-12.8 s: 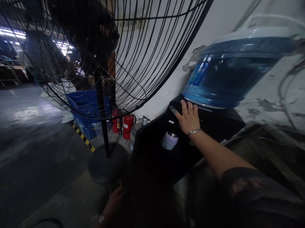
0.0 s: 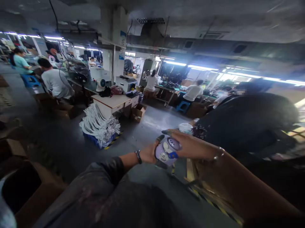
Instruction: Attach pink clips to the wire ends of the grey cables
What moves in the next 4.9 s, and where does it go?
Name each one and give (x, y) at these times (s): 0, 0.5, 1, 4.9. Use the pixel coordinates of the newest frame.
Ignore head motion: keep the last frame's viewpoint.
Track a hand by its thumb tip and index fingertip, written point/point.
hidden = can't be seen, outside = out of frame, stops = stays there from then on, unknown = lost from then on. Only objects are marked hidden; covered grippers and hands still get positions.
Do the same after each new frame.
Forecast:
lilac water bottle: (166, 152) (175, 111) (174, 98) (113, 70)
right hand: (171, 152)/(165, 139) (175, 109)/(174, 104) (176, 93)/(171, 91) (114, 69)/(111, 68)

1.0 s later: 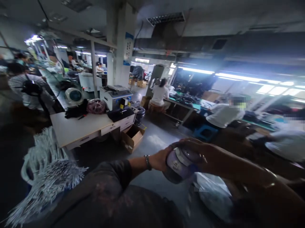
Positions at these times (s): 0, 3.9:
lilac water bottle: (180, 164) (114, 77)
left hand: (177, 180)/(179, 144) (116, 78)/(111, 76)
right hand: (187, 159)/(173, 144) (115, 76)/(112, 74)

